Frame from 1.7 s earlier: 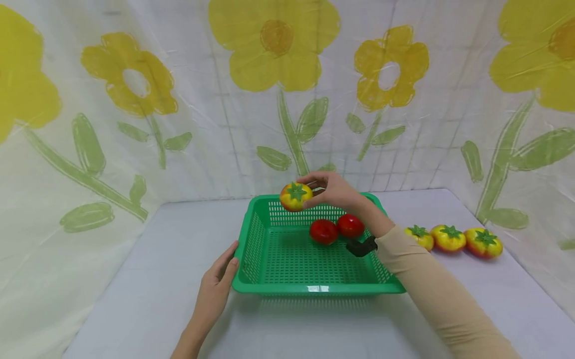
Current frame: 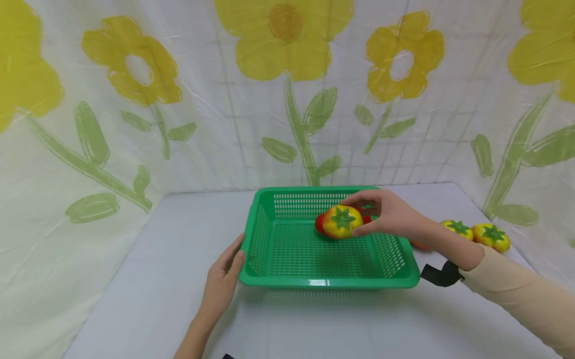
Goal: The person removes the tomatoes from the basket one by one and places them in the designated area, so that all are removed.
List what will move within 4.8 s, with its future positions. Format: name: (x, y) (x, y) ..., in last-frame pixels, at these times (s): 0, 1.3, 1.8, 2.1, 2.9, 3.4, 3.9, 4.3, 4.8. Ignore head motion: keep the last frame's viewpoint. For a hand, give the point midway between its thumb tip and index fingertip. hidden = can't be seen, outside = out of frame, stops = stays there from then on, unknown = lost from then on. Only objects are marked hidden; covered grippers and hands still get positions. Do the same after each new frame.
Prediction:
yellow-red tomato with green stem: (342, 221) (357, 239) (379, 230) (392, 228) (427, 239) (473, 230) (461, 237) (444, 249) (436, 258)
right hand: (342, 220) (359, 235) (383, 226) (398, 226) (435, 240) (480, 232) (466, 237) (446, 248) (437, 255)

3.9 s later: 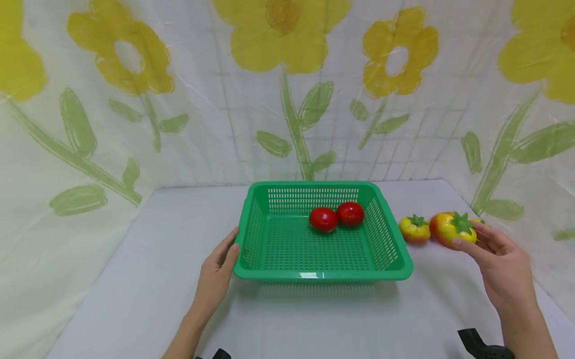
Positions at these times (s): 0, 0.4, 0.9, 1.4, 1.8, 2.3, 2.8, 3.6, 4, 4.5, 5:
yellow-red tomato with green stem: (453, 230) (435, 242) (428, 251) stops
right hand: (458, 230) (439, 242) (429, 249) (428, 251) (428, 251) (427, 252) (429, 251) (453, 238) (456, 235) (436, 227) (390, 218)

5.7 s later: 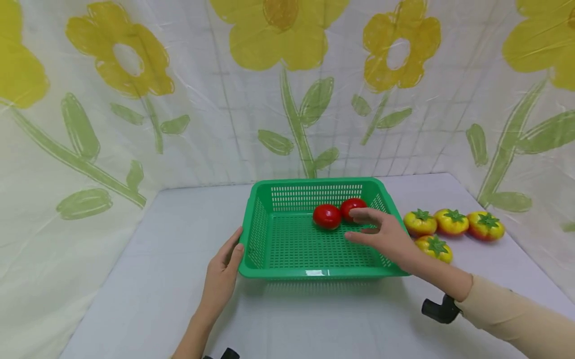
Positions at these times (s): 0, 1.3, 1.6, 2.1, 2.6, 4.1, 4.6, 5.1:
yellow-red tomato with green stem: (327, 216) (325, 217) (322, 227) (322, 238) (322, 236) (320, 234) (316, 238) (306, 239)
right hand: (345, 224) (327, 220) (324, 226) (324, 235) (322, 236) (320, 233) (318, 240) (314, 234)

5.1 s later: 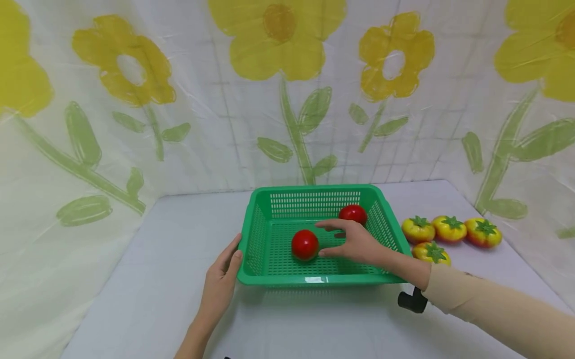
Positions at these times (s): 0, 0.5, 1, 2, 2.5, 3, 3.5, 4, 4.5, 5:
yellow-red tomato with green stem: (305, 244) (307, 246) (309, 251) (312, 254) (313, 252) (314, 251) (312, 250) (313, 246) (315, 241) (325, 244)
right hand: (313, 240) (302, 248) (304, 250) (304, 256) (306, 254) (306, 250) (304, 248) (304, 243) (307, 240) (317, 242)

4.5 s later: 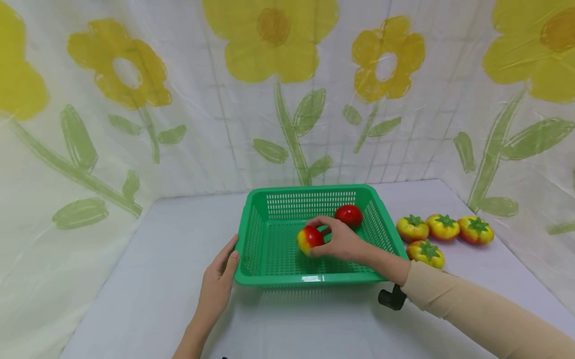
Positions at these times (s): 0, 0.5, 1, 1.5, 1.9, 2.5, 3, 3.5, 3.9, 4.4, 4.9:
yellow-red tomato with green stem: (311, 240) (321, 243) (348, 236) (359, 238) (362, 234) (364, 233) (367, 235) (372, 233) (378, 235) (397, 235) (425, 243)
right hand: (303, 239) (313, 241) (342, 236) (353, 235) (358, 233) (362, 230) (364, 231) (368, 231) (376, 232) (396, 233) (426, 238)

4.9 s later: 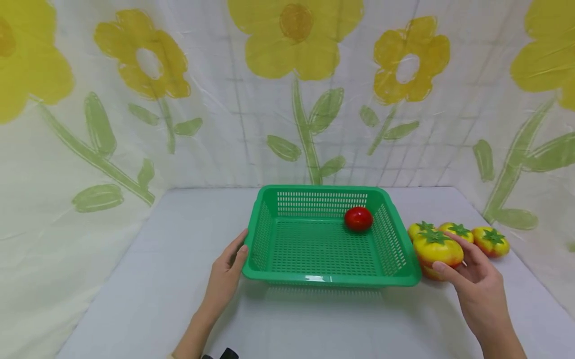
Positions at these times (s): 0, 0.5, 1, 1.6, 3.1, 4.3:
yellow-red tomato with green stem: (438, 250) (466, 253) (480, 248) (491, 252) (475, 262) (470, 265)
right hand: (439, 245) (465, 247) (476, 241) (484, 247) (472, 255) (467, 258)

